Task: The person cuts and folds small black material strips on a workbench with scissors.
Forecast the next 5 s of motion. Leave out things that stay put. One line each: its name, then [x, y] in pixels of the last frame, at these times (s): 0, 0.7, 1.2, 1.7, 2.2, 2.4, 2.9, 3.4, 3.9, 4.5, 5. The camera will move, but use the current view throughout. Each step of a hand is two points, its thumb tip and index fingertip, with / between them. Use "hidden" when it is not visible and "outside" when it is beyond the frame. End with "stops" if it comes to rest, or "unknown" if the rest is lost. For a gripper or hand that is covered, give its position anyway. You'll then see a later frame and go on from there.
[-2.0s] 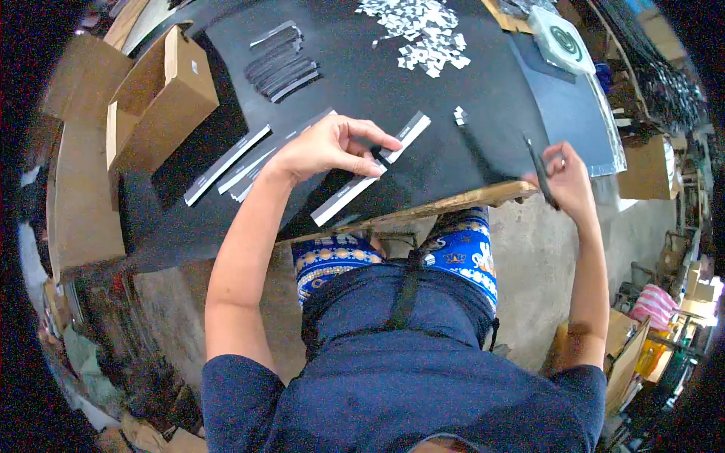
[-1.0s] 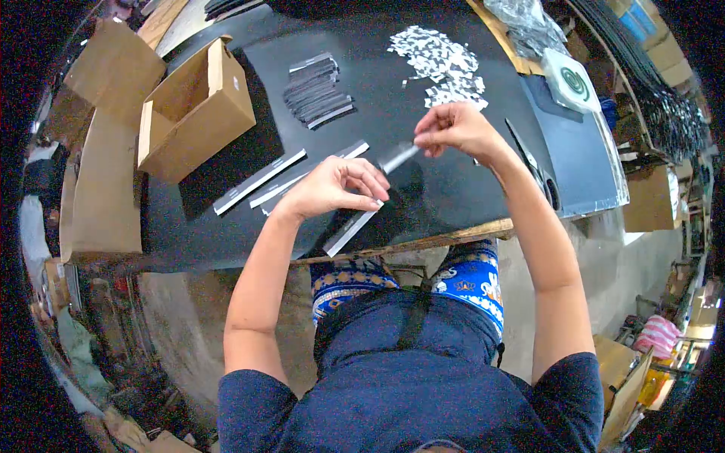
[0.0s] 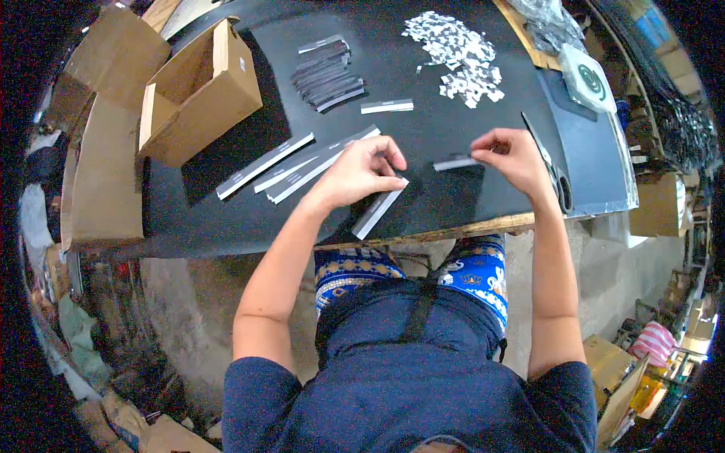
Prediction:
black strip with white edge: [379, 208] [410, 217] [439, 186] [440, 192] [441, 194] [439, 195] [436, 193] [429, 196] stops
short black strip with white edge: [458, 162] [463, 162] [463, 162] [463, 162] [462, 163] [459, 163] [443, 186] [431, 190] stops
left hand: [405, 187]/[399, 169] [444, 190]/[478, 146] [419, 195]/[427, 174] [409, 199]/[417, 188] stops
right hand: [470, 157]/[469, 148] [452, 191]/[446, 184] [468, 185]/[465, 179] [472, 191]/[471, 186] [483, 166]/[478, 151] [475, 159]/[476, 149] [467, 183]/[467, 176] [448, 199]/[453, 196] stops

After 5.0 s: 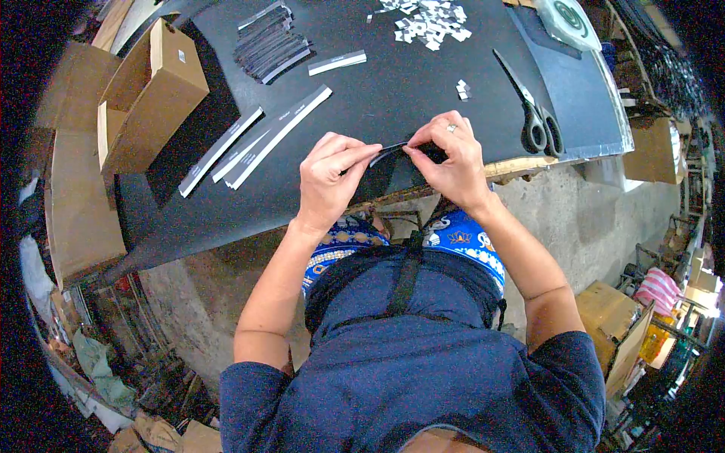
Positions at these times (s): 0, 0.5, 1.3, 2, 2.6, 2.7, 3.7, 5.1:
black-handled scissors: [531, 105] [531, 105] [531, 105] [531, 105] [528, 100] [527, 100] [478, 135] [465, 125]
black strip with white edge: [391, 151] [391, 149] [415, 151] [434, 157] [415, 129] [410, 115] [422, 81] [426, 87]
left hand: [369, 157]/[378, 145] [373, 161]/[378, 145] [396, 158]/[399, 149] [413, 157]/[414, 152] [403, 132]/[403, 129] [404, 113]/[403, 112] [414, 77]/[417, 78] [421, 83]/[422, 86]
right hand: [412, 150]/[417, 145] [412, 147]/[410, 143] [426, 148]/[419, 130] [438, 170]/[434, 142] [524, 115]/[532, 89] [537, 127]/[547, 101] [477, 159]/[483, 143] [462, 143]/[465, 130]

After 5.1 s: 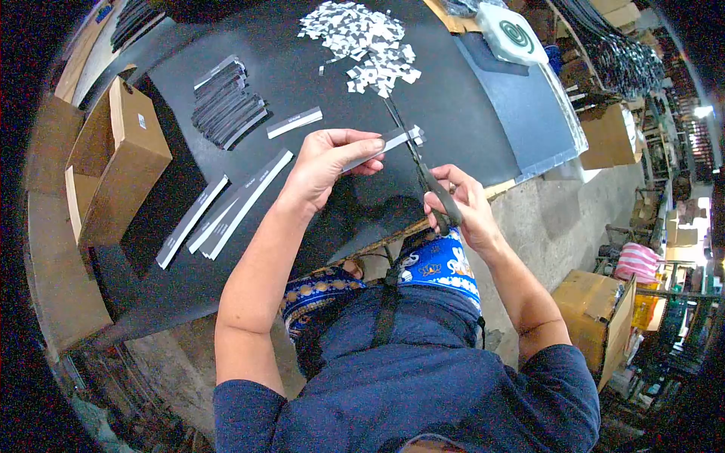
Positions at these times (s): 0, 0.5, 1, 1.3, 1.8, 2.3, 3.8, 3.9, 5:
black-handled scissors: [423, 173] [422, 173] [423, 175] [439, 146] [434, 161] [443, 122] [465, 219] [465, 219] [483, 202]
black strip with white edge: [383, 145] [384, 146] [385, 149] [389, 170] [403, 177] [359, 129] [378, 159] [392, 163] [397, 187]
left hand: [379, 143]/[379, 142] [378, 144]/[379, 143] [379, 146]/[379, 145] [390, 161]/[389, 160] [403, 178]/[403, 169] [362, 125]/[368, 124] [383, 147]/[381, 154] [397, 161]/[392, 166] [404, 180]/[395, 185]
right hand: [422, 197]/[423, 179] [423, 200]/[424, 178] [426, 207]/[426, 184] [432, 182]/[436, 156] [415, 186]/[422, 148] [410, 151]/[431, 130] [433, 254]/[445, 217] [439, 255]/[443, 228] [446, 225]/[456, 195]

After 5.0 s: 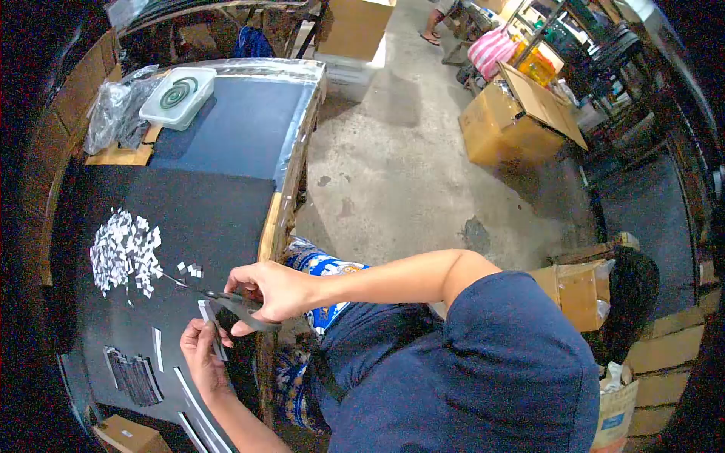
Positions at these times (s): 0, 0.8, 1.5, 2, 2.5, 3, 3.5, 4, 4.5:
black-handled scissors: [222, 299] [240, 293] [254, 313] [252, 316] [230, 329] [229, 335] [224, 335] [217, 339] [218, 336]
black strip with white edge: [212, 330] [199, 337] [206, 336] [209, 339] [214, 340] stops
left hand: [208, 322]/[210, 330] [192, 327]/[196, 328] [202, 328]/[205, 335] [210, 332]/[212, 329] [213, 334]/[214, 337] stops
right hand: [236, 331]/[231, 293] [265, 332]/[256, 285] [276, 349]/[266, 306] [278, 349]/[268, 309] [270, 343]/[260, 315] [274, 347]/[259, 316] [268, 346]/[259, 318] stops

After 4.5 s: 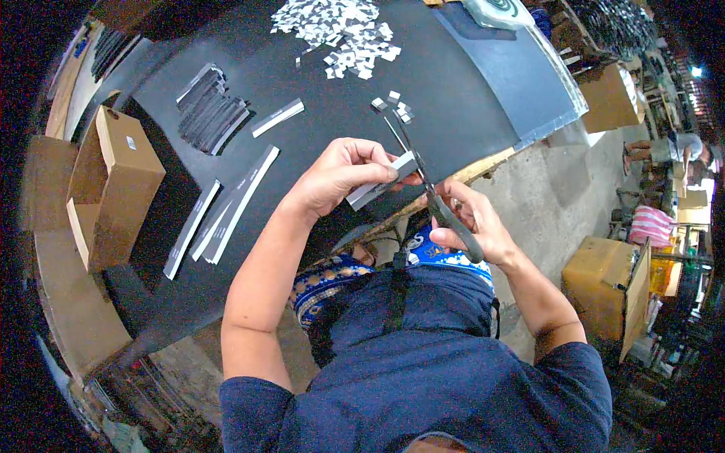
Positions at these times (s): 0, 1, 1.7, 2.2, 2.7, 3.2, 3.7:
black-handled scissors: [429, 188] [430, 189] [428, 188] [458, 160] [469, 102] stops
black strip with white edge: [381, 180] [381, 181] [380, 180] [368, 152] [356, 136] [364, 140] [367, 141]
left hand: [392, 175]/[383, 177] [394, 177]/[384, 181] [394, 175]/[381, 177] [376, 143]/[381, 147] [365, 126]/[367, 130] [364, 123]/[373, 129] [367, 128]/[378, 134]
right hand: [426, 237]/[432, 206] [427, 234]/[436, 207] [425, 235]/[431, 205] [444, 176]/[458, 152] [468, 110]/[474, 100] [372, 112]/[378, 112] [377, 114]/[381, 113]

